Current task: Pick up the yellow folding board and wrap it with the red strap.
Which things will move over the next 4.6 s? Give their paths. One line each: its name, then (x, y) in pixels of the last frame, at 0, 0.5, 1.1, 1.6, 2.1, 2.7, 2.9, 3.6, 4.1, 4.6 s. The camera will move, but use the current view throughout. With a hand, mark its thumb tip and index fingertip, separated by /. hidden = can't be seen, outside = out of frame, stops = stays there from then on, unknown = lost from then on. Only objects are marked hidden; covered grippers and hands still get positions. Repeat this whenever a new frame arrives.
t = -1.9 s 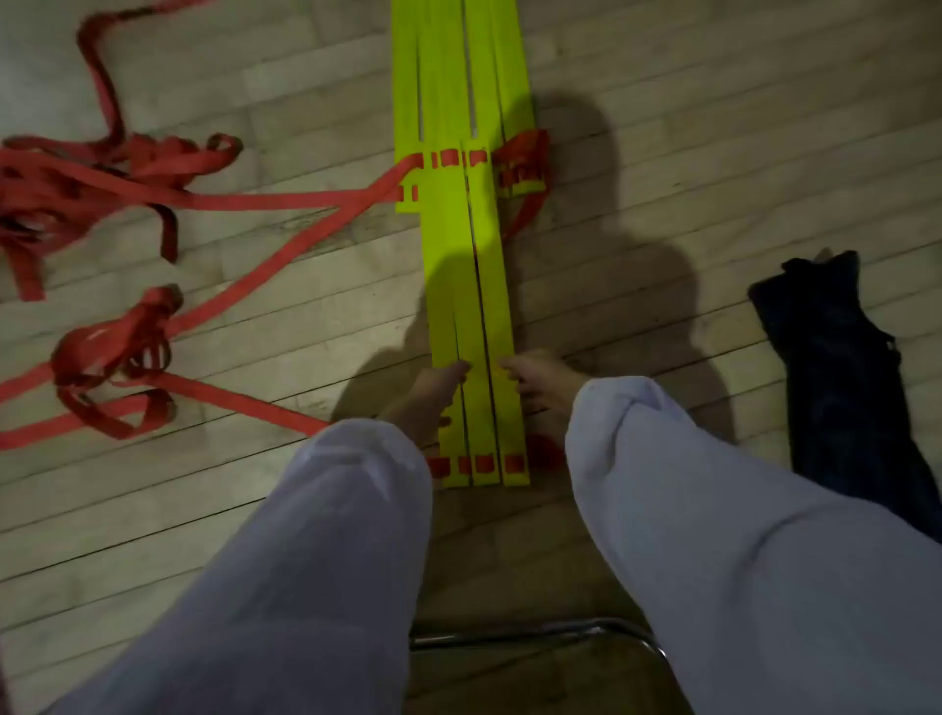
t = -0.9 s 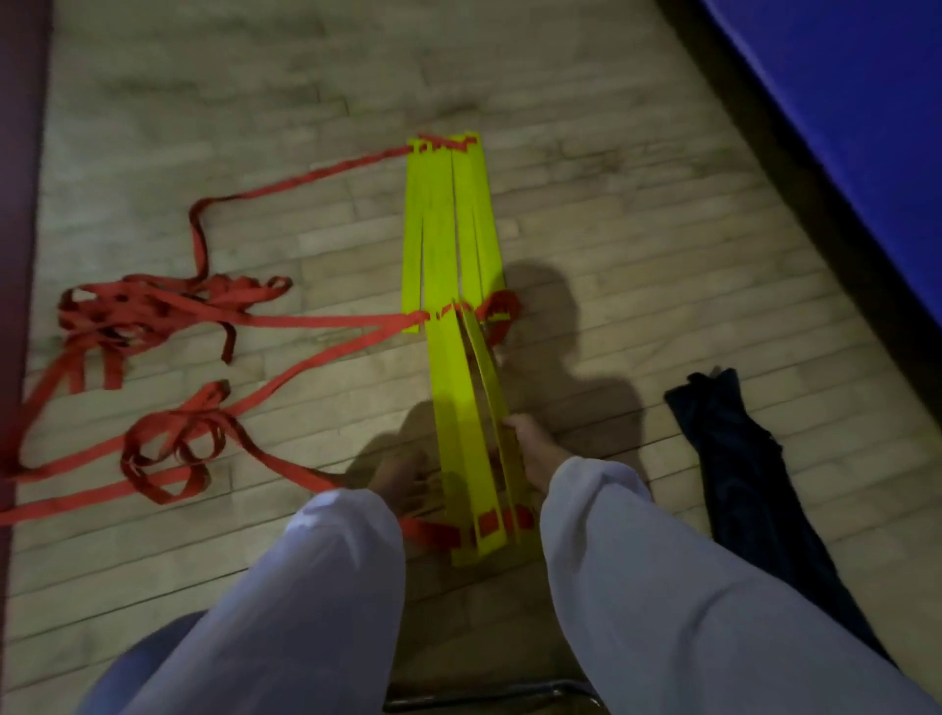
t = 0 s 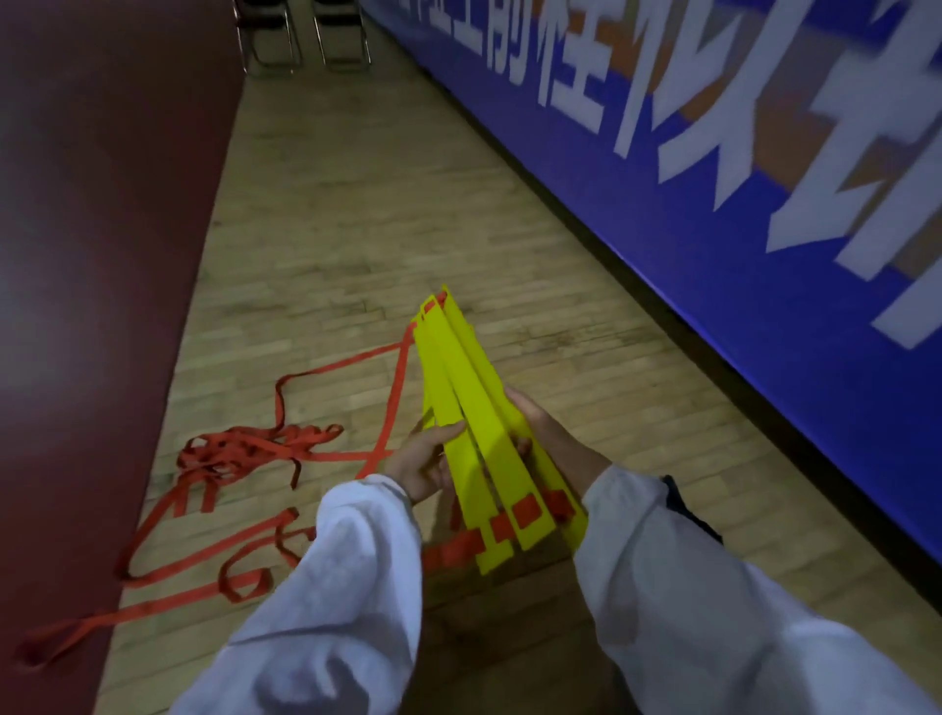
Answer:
yellow folding slat board: (480, 420) (478, 373) (512, 370) (540, 384) (571, 396) (578, 399) (591, 393) (571, 371) (575, 328) (562, 326)
red strap threaded through slats: (265, 553) (183, 584) (453, 277) (489, 302) (475, 332) (488, 343) (492, 346) (439, 327) (466, 311) (451, 328)
left hand: (467, 433)/(476, 438) (468, 398)/(451, 364) (493, 347)/(481, 309) (534, 381)/(533, 366) (579, 448)/(550, 438) (596, 486)/(573, 493) (589, 478)/(568, 489) (622, 470)/(587, 464) (604, 496)/(567, 474) (473, 158)/(446, 133)
right hand: (501, 389)/(488, 414) (482, 371)/(471, 388) (490, 399)/(484, 398) (540, 343)/(507, 403) (540, 388)/(530, 406) (544, 400)/(546, 409) (557, 387)/(567, 398) (546, 405)/(546, 393) (534, 294)/(550, 283) (558, 277)/(542, 345)

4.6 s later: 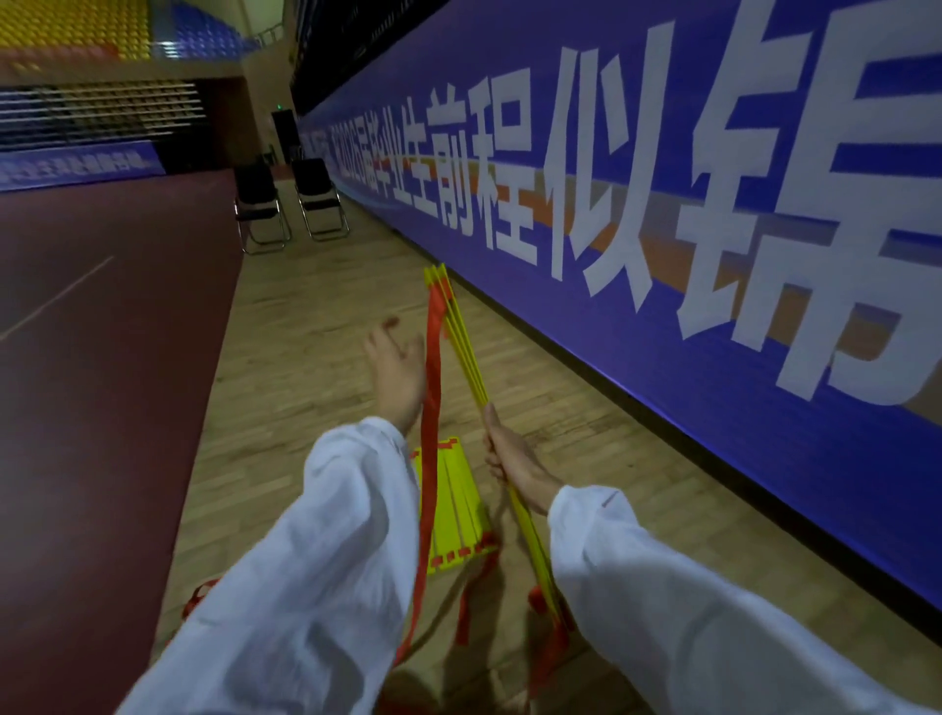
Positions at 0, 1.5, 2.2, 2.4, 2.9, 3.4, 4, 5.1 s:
yellow folding slat board: (492, 427) (481, 403) (477, 408) (500, 414) (496, 441) (494, 428) (498, 434) (537, 443)
red strap threaded through slats: (430, 442) (475, 461) (458, 502) (483, 549) (497, 586) (490, 592) (497, 602) (490, 590)
left hand: (416, 337)/(399, 323) (500, 485)/(504, 500) (471, 465)/(484, 469) (489, 509)/(511, 540) (535, 527)/(551, 601) (534, 518)/(537, 596) (545, 540)/(537, 586) (520, 556)/(538, 567)
right hand: (482, 397)/(482, 443) (480, 394)/(469, 414) (500, 488)/(487, 484) (506, 461)/(498, 462) (503, 476)/(488, 474) (517, 450)/(502, 451) (510, 484)/(505, 464) (513, 446)/(478, 445)

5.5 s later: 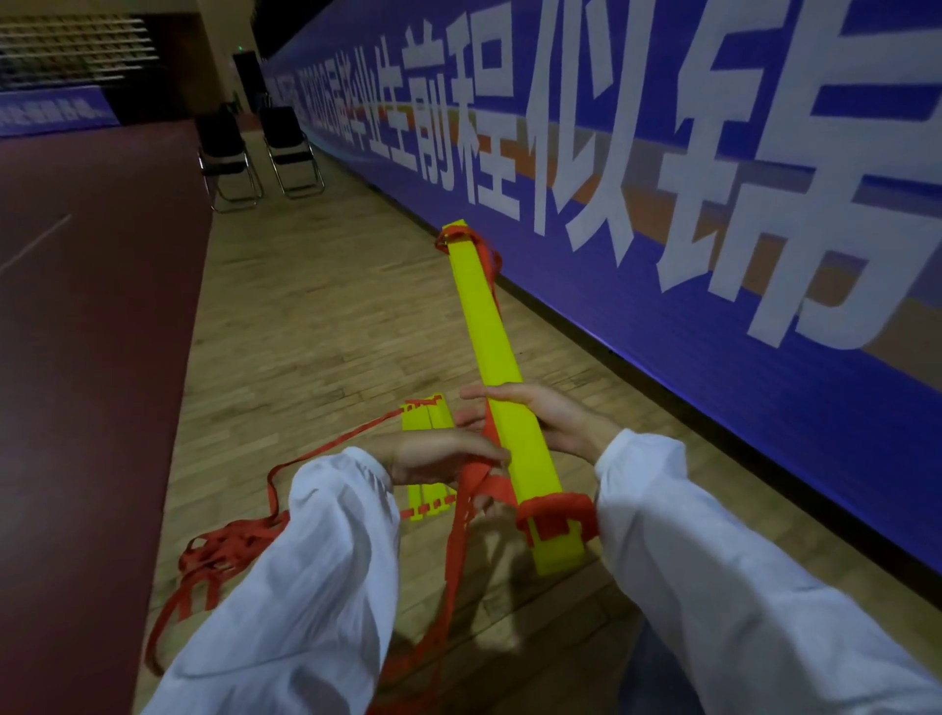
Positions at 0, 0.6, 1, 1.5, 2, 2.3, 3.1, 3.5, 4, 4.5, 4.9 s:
yellow folding slat board: (503, 383) (491, 364) (490, 374) (495, 392) (494, 387) (504, 387) (516, 408) (511, 398) (512, 399) (508, 408) (499, 407)
red strap threaded through slats: (470, 514) (469, 510) (494, 500) (491, 518) (480, 514) (498, 517) (504, 522) (510, 524) (509, 516) (504, 530) (498, 522)
right hand: (478, 392)/(459, 398) (479, 400)/(476, 428) (496, 376)/(469, 390) (499, 395)/(487, 396) (492, 396)/(489, 393) (497, 385)/(480, 388) (517, 357)/(490, 405) (518, 358)/(494, 403) (505, 385)/(485, 392) (501, 395)/(493, 399) (489, 399)/(482, 397)

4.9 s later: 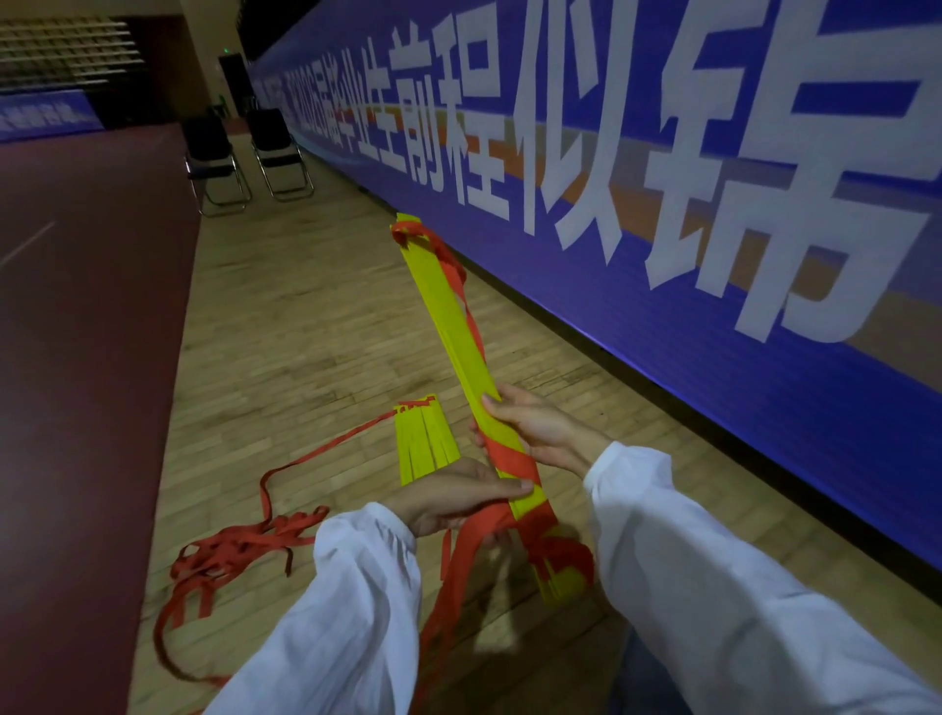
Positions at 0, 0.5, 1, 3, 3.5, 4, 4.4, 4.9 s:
yellow folding slat board: (489, 405) (503, 415) (505, 425) (489, 523) (484, 510) (480, 512) (482, 497) (499, 519)
red strap threaded through slats: (489, 520) (501, 517) (498, 535) (464, 631) (471, 602) (455, 618) (487, 607) (491, 612)
left hand: (539, 486)/(530, 514) (547, 491)/(556, 503) (545, 507)/(556, 521) (488, 595)/(490, 599) (500, 571)/(495, 577) (475, 562)/(468, 590) (519, 563)/(506, 589) (526, 564)/(522, 592)
right hand: (479, 398)/(471, 396) (482, 381)/(459, 408) (484, 358)/(450, 395) (463, 504)/(458, 488) unknown

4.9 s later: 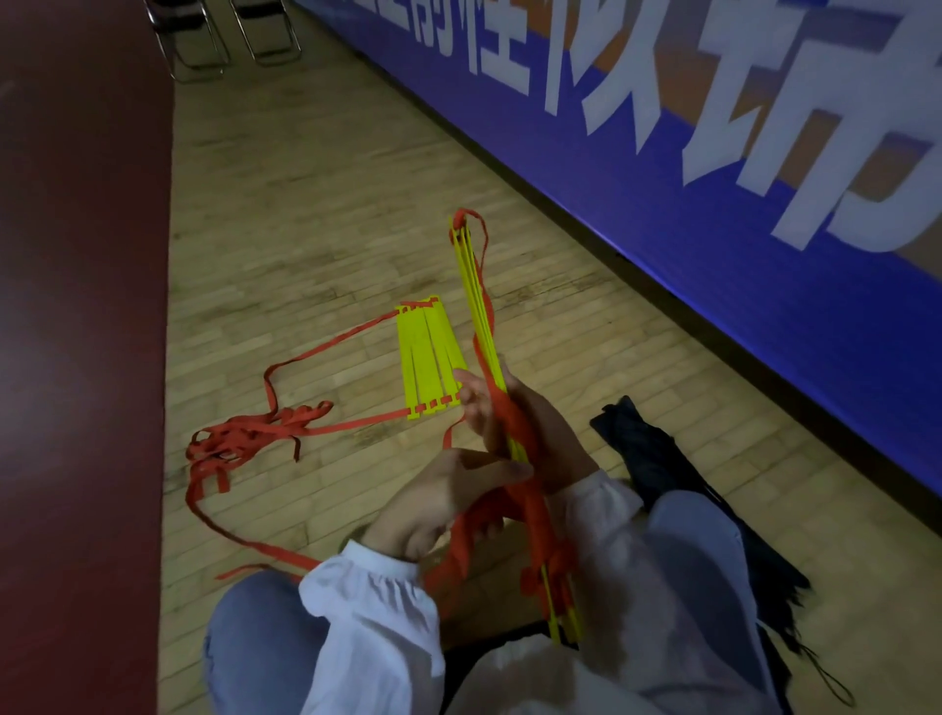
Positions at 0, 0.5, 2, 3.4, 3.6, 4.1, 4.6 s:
yellow folding slat board: (506, 420) (492, 420) (509, 414) (528, 450) (524, 450) (510, 438) (429, 400)
red strap threaded through slats: (493, 509) (475, 526) (496, 534) (490, 520) (483, 503) (483, 507) (449, 475)
left hand: (532, 465)/(526, 492) (504, 463)/(507, 506) (521, 500)/(520, 509) (491, 481)/(492, 481) (488, 466)/(485, 467) (523, 484)/(522, 492) (455, 451)/(455, 451)
right hand: (492, 366)/(446, 370) (484, 382)/(452, 390) (509, 354)/(458, 379) (506, 396)/(500, 403) (501, 401)/(502, 404) (485, 413)/(484, 387) (467, 484)/(474, 509)

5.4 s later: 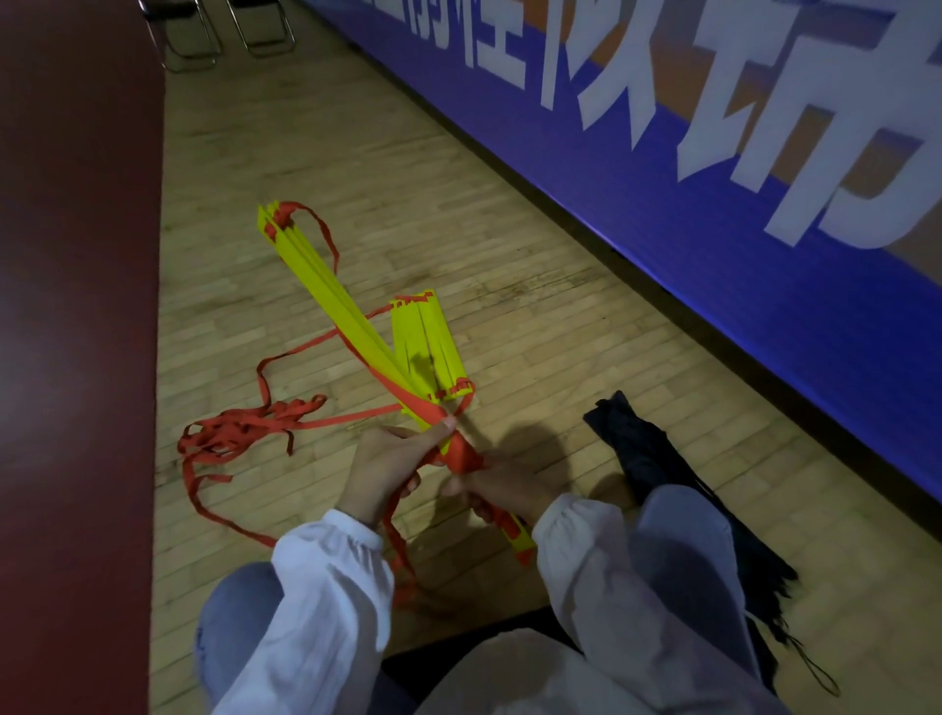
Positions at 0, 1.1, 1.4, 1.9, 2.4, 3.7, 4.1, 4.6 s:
yellow folding slat board: (400, 386) (401, 381) (404, 371) (421, 385) (407, 383) (406, 366) (379, 378) (388, 393)
red strap threaded through slats: (449, 454) (432, 457) (439, 451) (421, 458) (418, 459) (407, 465) (421, 462) (419, 475)
left hand: (450, 413)/(442, 454) (455, 413)/(455, 451) (452, 420)/(442, 450) (447, 426)/(448, 453) (451, 406)/(442, 436) (420, 397)/(446, 462) (441, 420)/(440, 456) (441, 449)/(434, 471)
right hand: (442, 489)/(454, 489) (455, 440)/(482, 462) (454, 446)/(467, 461) (448, 454)/(452, 467) (436, 469)/(452, 483) (450, 460)/(461, 473) (437, 469)/(466, 461) (438, 494)/(452, 497)

